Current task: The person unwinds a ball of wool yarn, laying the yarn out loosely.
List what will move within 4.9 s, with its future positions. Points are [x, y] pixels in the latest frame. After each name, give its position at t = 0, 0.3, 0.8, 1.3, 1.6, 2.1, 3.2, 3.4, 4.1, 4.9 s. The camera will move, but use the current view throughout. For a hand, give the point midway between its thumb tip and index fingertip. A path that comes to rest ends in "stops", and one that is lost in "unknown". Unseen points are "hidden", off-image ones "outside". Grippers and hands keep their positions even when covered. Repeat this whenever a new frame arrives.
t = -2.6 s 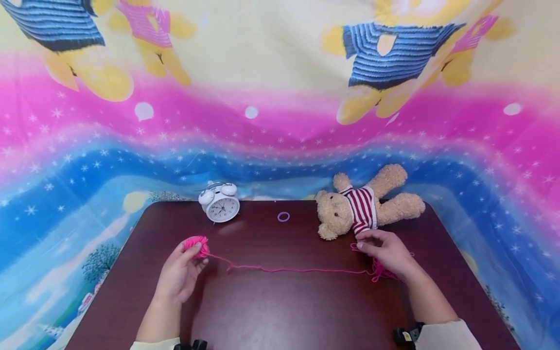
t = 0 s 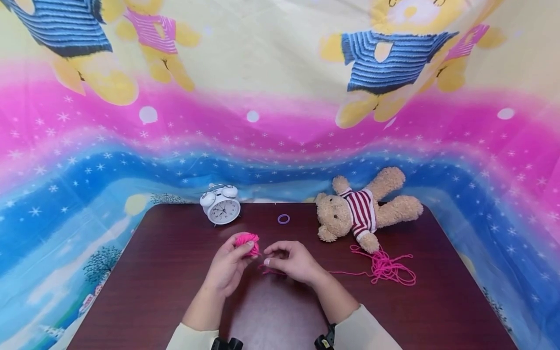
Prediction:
pink ball of wool yarn: [248, 244] [251, 243] [248, 245] [243, 246] [240, 246] [235, 247] [225, 249] [225, 249] [217, 250] [215, 251]
left hand: [248, 239] [251, 238] [249, 240] [244, 241] [241, 243] [236, 243] [227, 244] [226, 244] [218, 244] [214, 245]
right hand: [260, 258] [257, 258] [266, 254] [280, 250] [292, 248] [308, 243] [347, 240] [353, 240] [383, 242] [408, 245]

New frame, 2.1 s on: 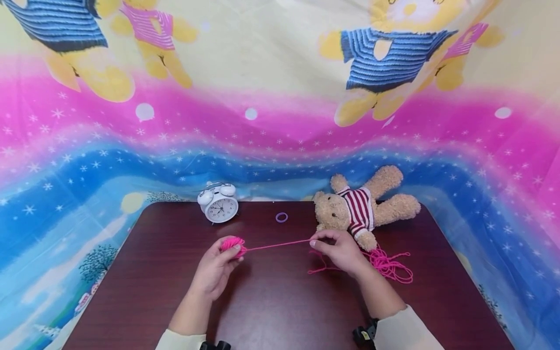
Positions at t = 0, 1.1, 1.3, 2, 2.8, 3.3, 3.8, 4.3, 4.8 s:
pink ball of wool yarn: [233, 246] [223, 247] [223, 248] [215, 248] [213, 250] [210, 251] [207, 250] [196, 251] [175, 253]
left hand: [234, 242] [225, 243] [224, 243] [216, 243] [212, 244] [211, 245] [206, 246] [194, 245] [172, 247]
right hand: [306, 242] [345, 239] [351, 238] [380, 240] [405, 243] [414, 243] [424, 243] [433, 245] [440, 246]

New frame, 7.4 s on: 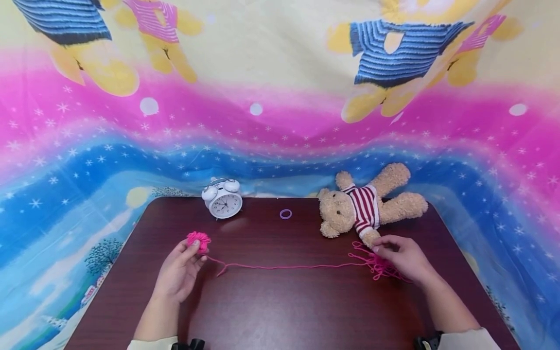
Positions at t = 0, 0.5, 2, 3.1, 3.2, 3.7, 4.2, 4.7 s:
pink ball of wool yarn: [199, 242] [204, 241] [239, 237] [259, 232] [259, 232] [254, 234] [248, 236] [240, 237]
left hand: [196, 238] [201, 237] [237, 233] [256, 229] [257, 229] [251, 230] [245, 231] [237, 233]
right hand: [368, 246] [353, 242] [295, 244] [261, 252] [261, 252] [268, 250] [283, 251] [298, 251]

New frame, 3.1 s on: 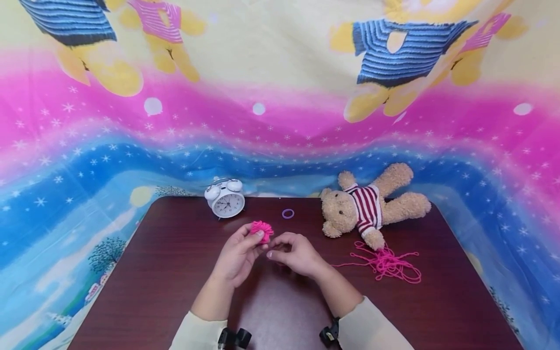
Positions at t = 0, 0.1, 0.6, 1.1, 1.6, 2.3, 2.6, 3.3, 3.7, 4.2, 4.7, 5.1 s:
pink ball of wool yarn: [262, 231] [261, 231] [256, 233] [250, 235] [242, 236] [228, 239] [224, 240] [217, 240] [211, 242] [206, 241] [202, 236] [199, 237]
left hand: [259, 228] [259, 228] [253, 229] [247, 231] [240, 232] [226, 235] [221, 235] [214, 234] [208, 235] [203, 236] [199, 234] [194, 233]
right hand: [263, 251] [263, 251] [270, 250] [285, 251] [300, 251] [325, 250] [336, 250] [359, 249] [374, 246] [392, 246] [402, 250] [408, 253]

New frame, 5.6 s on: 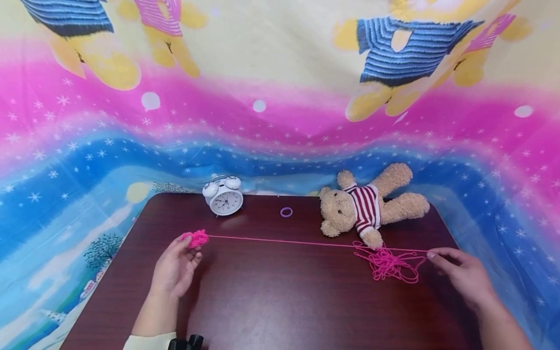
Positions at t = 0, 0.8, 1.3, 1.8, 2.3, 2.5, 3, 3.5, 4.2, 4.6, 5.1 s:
pink ball of wool yarn: [197, 238] [176, 241] [178, 242] [182, 242] [189, 240] [190, 240] [193, 240] [197, 238] [201, 237] [207, 236] [219, 236]
left hand: [187, 232] [165, 234] [168, 236] [173, 235] [180, 235] [180, 234] [183, 233] [187, 233] [190, 231] [197, 230] [209, 232]
right hand: [421, 253] [436, 255] [428, 256] [408, 253] [389, 251] [383, 250] [368, 248] [350, 248] [322, 248] [306, 248] [282, 249]

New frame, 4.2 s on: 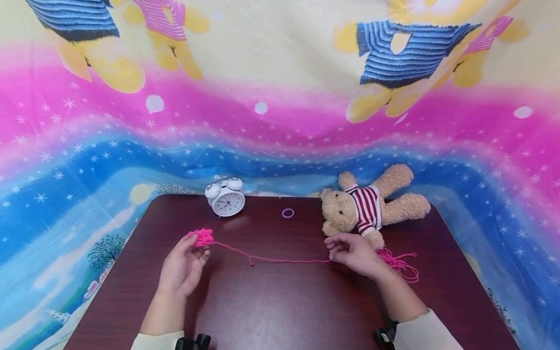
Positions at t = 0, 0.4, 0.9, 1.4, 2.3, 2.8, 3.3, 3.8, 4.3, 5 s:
pink ball of wool yarn: [203, 237] [209, 236] [221, 236] [235, 238] [244, 239] [241, 238] [235, 238] [229, 238] [221, 239] [212, 239]
left hand: [193, 231] [200, 230] [212, 232] [227, 234] [235, 236] [232, 235] [227, 235] [220, 234] [213, 234] [203, 235]
right hand: [324, 249] [307, 248] [283, 249] [264, 246] [259, 246] [268, 245] [279, 242] [297, 242] [317, 242] [346, 244]

